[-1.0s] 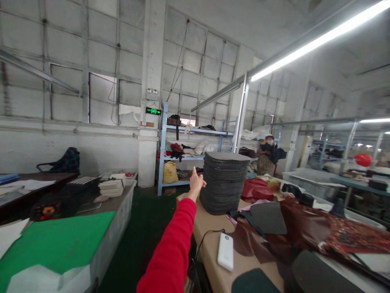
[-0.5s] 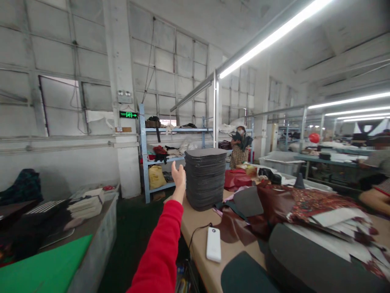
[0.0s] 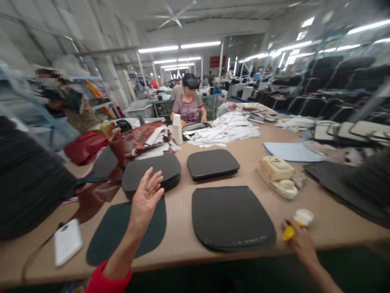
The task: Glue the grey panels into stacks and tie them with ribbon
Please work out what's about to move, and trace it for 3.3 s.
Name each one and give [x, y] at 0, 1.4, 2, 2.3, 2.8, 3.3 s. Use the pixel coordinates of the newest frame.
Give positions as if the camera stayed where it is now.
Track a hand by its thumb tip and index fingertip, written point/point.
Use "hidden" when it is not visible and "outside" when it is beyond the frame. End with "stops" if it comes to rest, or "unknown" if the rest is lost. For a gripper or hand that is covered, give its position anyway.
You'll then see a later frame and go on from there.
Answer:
grey rounded panel: [232, 216] [237, 192] [237, 192] [238, 193] [239, 192] [237, 195]
left hand: [163, 186]/[152, 169] [229, 183]/[230, 183] [232, 187]/[233, 184] [233, 187]/[232, 187] [233, 184]/[232, 186] [232, 184]/[232, 186]

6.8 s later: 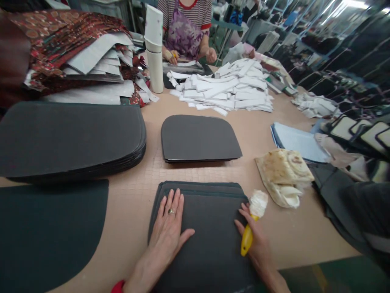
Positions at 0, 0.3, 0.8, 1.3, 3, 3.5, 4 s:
yellow-handled glue brush: [252, 222] [244, 227] [236, 223] [236, 224] [238, 222] [228, 235] [210, 257]
dark green sheet: [46, 232] [46, 232] [46, 232] [46, 232] [46, 232] [26, 253] outside
grey rounded panel: [204, 244] [202, 245] [200, 242] [201, 239] [199, 233] stops
left hand: [191, 225]/[185, 197] [166, 206]/[166, 192] [163, 209]/[165, 197] [161, 228]/[152, 207] [190, 228]/[182, 202] [75, 276]/[81, 255] outside
right hand: [238, 223]/[239, 212] [233, 229]/[232, 218] [222, 226]/[221, 217] stops

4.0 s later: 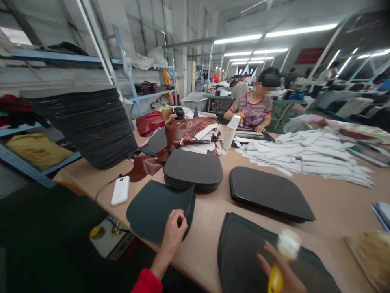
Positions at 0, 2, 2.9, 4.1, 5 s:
yellow-handled glue brush: [281, 262] hidden [247, 167] [270, 156] [319, 175]
dark green sheet: [160, 209] [276, 272] [275, 256] stops
left hand: [184, 221]/[186, 224] [273, 231]/[271, 213] [268, 206]/[267, 198] [264, 201]/[263, 193] [253, 200]/[260, 194]

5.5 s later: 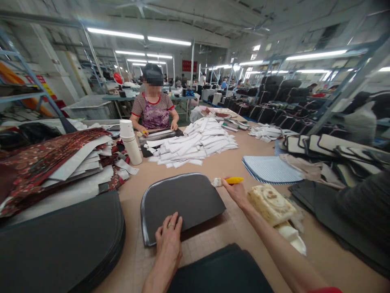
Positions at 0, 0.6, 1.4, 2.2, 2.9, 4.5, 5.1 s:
yellow-handled glue brush: [227, 181] [251, 218] [173, 250] [245, 217] [287, 232] hidden outside
grey rounded panel: [181, 203] [181, 203] [181, 203] [181, 203] [182, 200] hidden outside
left hand: [176, 238]/[181, 219] [175, 236]/[182, 218] [143, 235]/[152, 213] [144, 234]/[156, 212] [173, 225]/[180, 217] outside outside
right hand: [223, 180]/[222, 181] [243, 212]/[241, 212] [162, 250]/[166, 247] [238, 214]/[239, 216] [272, 223]/[262, 215] unknown

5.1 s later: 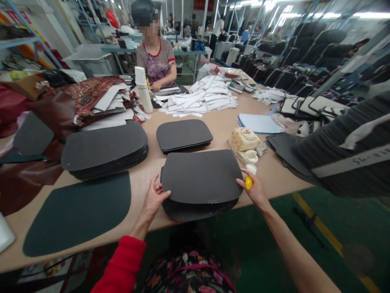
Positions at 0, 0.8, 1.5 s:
yellow-handled glue brush: [250, 177] [239, 179] [239, 179]
left hand: [172, 191]/[159, 174] [171, 198]/[157, 181] [171, 200]/[162, 182]
right hand: [237, 180]/[240, 171] [230, 181]/[232, 171] [230, 182]/[231, 173]

